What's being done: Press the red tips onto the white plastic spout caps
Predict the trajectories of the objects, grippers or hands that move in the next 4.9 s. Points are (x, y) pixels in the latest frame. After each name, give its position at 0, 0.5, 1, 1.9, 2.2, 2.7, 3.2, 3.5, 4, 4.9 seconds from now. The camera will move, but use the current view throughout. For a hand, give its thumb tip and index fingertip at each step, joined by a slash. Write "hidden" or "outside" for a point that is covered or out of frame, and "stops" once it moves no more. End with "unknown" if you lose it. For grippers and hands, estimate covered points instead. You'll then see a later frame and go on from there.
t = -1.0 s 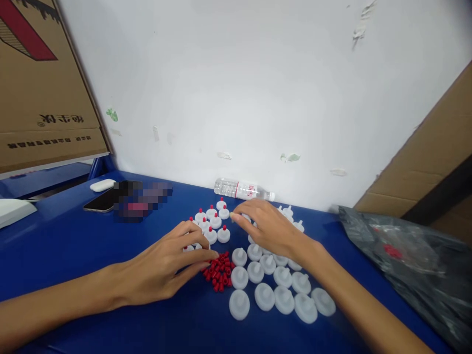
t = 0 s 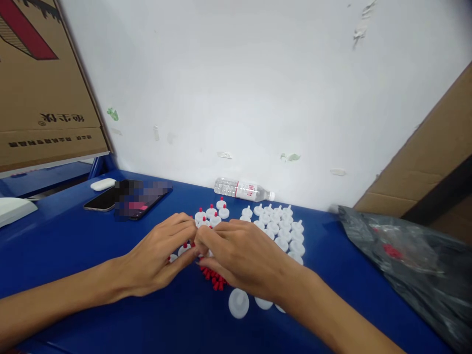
small red tip: hidden hidden (205, 258) (201, 239) (198, 237) (197, 239) hidden hidden hidden hidden
white plastic spout cap: (247, 213) (236, 220) (237, 233) (237, 233) (237, 233) (237, 233) (237, 233) (233, 230) (227, 240) hidden
left hand: (195, 247)/(198, 254) (180, 225)/(167, 254) (199, 274)/(212, 275) (199, 242)/(206, 243) (194, 239)/(200, 235) (195, 240)/(195, 251) (197, 249)/(200, 253) (199, 250)/(215, 250) (202, 254)/(219, 244) (194, 240)/(179, 252)
right hand: (206, 255)/(201, 249) (235, 223)/(231, 225) (232, 218)/(238, 225) (204, 257)/(210, 232) (202, 256)/(207, 240) (208, 246)/(207, 241) (234, 219)/(228, 214) (225, 233)/(226, 230) (220, 236)/(225, 232) (216, 235)/(230, 245)

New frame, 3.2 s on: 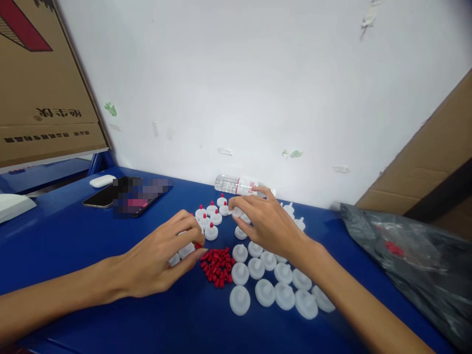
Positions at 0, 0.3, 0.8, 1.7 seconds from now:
white plastic spout cap: (240, 232) (236, 228) (231, 238) hidden
left hand: (199, 247)/(203, 251) (202, 248)/(218, 248) (204, 252)/(222, 243) (196, 238)/(181, 250)
right hand: (238, 216)/(231, 212) (228, 231)/(229, 227) (223, 233)/(228, 230) (219, 233)/(233, 243)

